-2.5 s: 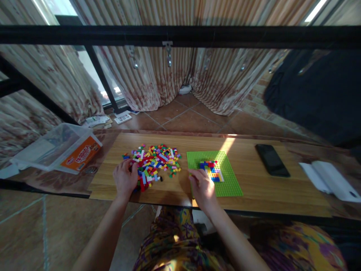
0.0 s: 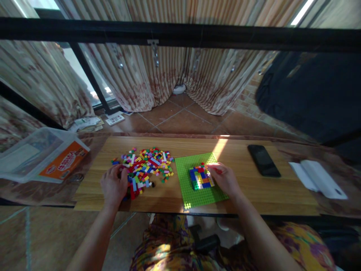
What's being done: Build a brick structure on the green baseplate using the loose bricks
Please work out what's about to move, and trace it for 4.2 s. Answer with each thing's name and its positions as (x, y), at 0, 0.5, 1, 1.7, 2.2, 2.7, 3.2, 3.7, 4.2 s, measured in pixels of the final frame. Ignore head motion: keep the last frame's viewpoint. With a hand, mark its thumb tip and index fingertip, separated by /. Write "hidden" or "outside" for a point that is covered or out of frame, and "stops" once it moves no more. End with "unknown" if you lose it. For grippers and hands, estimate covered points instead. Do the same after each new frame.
green baseplate with brick structure: (201, 180) (202, 179) (202, 179) (202, 179) (201, 176) (204, 178) (231, 182) (232, 184) (234, 184)
left hand: (125, 169)/(124, 167) (119, 169)/(122, 168) (110, 177)/(109, 171) (128, 171)/(120, 165) (193, 192)/(194, 180) (197, 190)/(199, 176) (225, 194)/(228, 180) stops
right hand: (209, 167)/(206, 168) (204, 162)/(200, 165) (207, 163)/(203, 164) (206, 164)/(202, 167) (228, 173)/(222, 170) (252, 185)/(248, 182) (245, 166)/(238, 164) (239, 167)/(233, 168) (240, 170)/(235, 171)

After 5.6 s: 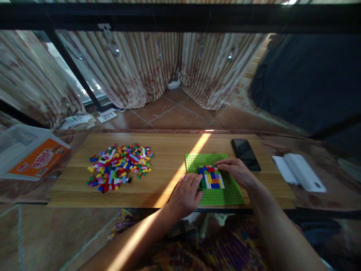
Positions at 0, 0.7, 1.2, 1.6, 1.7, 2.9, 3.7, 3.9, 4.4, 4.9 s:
left hand: (202, 194)/(204, 177) (136, 181)/(137, 175) (106, 182)/(106, 178) (116, 178)/(114, 172) (119, 175)/(117, 171) (209, 178)/(208, 167) (205, 177)/(206, 177) (204, 178)/(204, 178) (202, 186)/(203, 177) (173, 190)/(177, 187)

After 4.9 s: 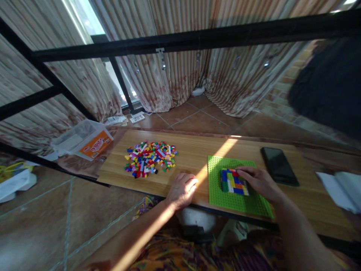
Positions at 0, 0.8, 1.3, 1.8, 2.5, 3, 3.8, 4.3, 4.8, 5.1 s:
long light blue brick: hidden hidden hidden hidden hidden hidden hidden hidden (163, 164) (181, 172)
red brick: hidden hidden hidden hidden hidden hidden hidden hidden (164, 173) (180, 182)
left hand: (196, 186)/(199, 184) (196, 186)/(199, 183) (196, 186)/(199, 184) (196, 186)/(199, 183) (197, 186)/(200, 183) (196, 186)/(199, 184) (143, 171)/(141, 169) (143, 166)/(143, 163) (163, 168)/(162, 164) (181, 174)/(183, 171)
right hand: (237, 171)/(234, 172) (232, 173)/(230, 171) (232, 173)/(230, 171) (231, 174)/(230, 170) (231, 173)/(230, 171) (231, 173)/(230, 171) (232, 174)/(230, 172) (232, 173)/(229, 171) (247, 165)/(245, 163) (201, 180)/(201, 174)

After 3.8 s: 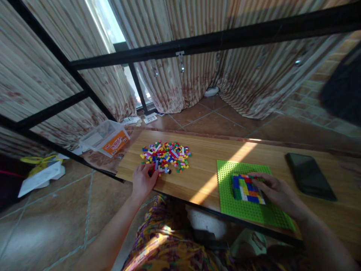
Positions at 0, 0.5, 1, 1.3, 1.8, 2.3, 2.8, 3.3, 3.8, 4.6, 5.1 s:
green baseplate with brick structure: (250, 191) (250, 191) (250, 191) (250, 191) (250, 191) (250, 191) (250, 191) (250, 191) (250, 191) (239, 188) (236, 187)
long light blue brick: hidden hidden (178, 164) (197, 174) (191, 191) (195, 209) (208, 205) (208, 217) (206, 212) stops
small green brick: hidden hidden hidden (205, 178) (198, 198) (214, 205) (232, 213) (260, 177) (254, 176) (251, 177) hidden
small orange brick: hidden hidden hidden (203, 175) (202, 195) (200, 216) (211, 214) (211, 225) (209, 220) stops
red brick: hidden hidden (179, 173) (196, 184) (190, 207) (196, 214) (202, 222) hidden hidden hidden hidden
left hand: (157, 170)/(155, 167) (157, 165)/(157, 162) (178, 168)/(177, 164) (196, 176)/(198, 173) (197, 200)/(199, 198) (199, 216)/(198, 223) (212, 213)/(211, 218) (214, 225)/(209, 232) (210, 219)/(208, 227) (210, 217)/(210, 227) (209, 218)/(206, 226)
right hand: (250, 179)/(248, 177) (251, 179)/(247, 176) (270, 171)/(267, 169) (218, 183)/(217, 177) (196, 202)/(194, 203) (197, 223)/(194, 231) (230, 217)/(229, 209) (264, 180)/(258, 176) (259, 179)/(250, 176) (253, 176)/(247, 176) (255, 177)/(249, 175)

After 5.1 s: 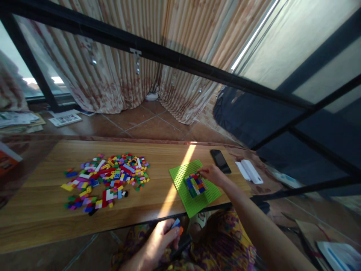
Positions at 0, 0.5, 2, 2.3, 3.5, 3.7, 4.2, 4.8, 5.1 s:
long light blue brick: (176, 223) (144, 190) (140, 186) (140, 187) (141, 187) (141, 188) (142, 192) stops
small orange brick: (180, 230) (150, 192) (200, 185) (197, 184) (196, 182) hidden hidden hidden hidden
small blue brick: hidden (146, 193) (145, 185) (145, 186) (145, 187) (146, 189) (147, 192) (170, 191) (196, 183)
left hand: (182, 227)/(179, 237) (148, 195)/(150, 192) (147, 189)/(145, 191) (148, 189)/(146, 191) (148, 190)/(145, 191) (149, 193)/(146, 192) (151, 196)/(149, 194) stops
right hand: (202, 173)/(198, 173) (151, 194)/(151, 190) (200, 183)/(198, 182) (198, 182)/(196, 180) (196, 179)/(196, 182) (197, 177)/(196, 179) (150, 193)/(148, 194) (173, 187)/(170, 190) (196, 183)/(195, 180)

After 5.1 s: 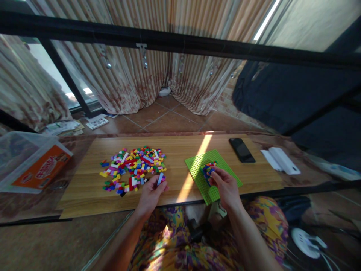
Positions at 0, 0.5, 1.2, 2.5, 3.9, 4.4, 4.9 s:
small blue brick: (211, 171) (220, 168) (214, 167) hidden hidden hidden hidden
red brick: hidden hidden hidden (165, 183) (203, 166) (225, 167) (219, 169)
left hand: (168, 182)/(166, 180) (168, 182)/(166, 180) (168, 182)/(166, 180) (165, 183)/(167, 179) (161, 177)/(161, 180) (164, 178)/(163, 180) (165, 178)/(164, 180)
right hand: (212, 171)/(210, 168) (222, 169)/(219, 166) (218, 168)/(213, 166) (170, 181)/(168, 180) (205, 171)/(201, 168) (227, 169)/(225, 170) (220, 169)/(217, 169)

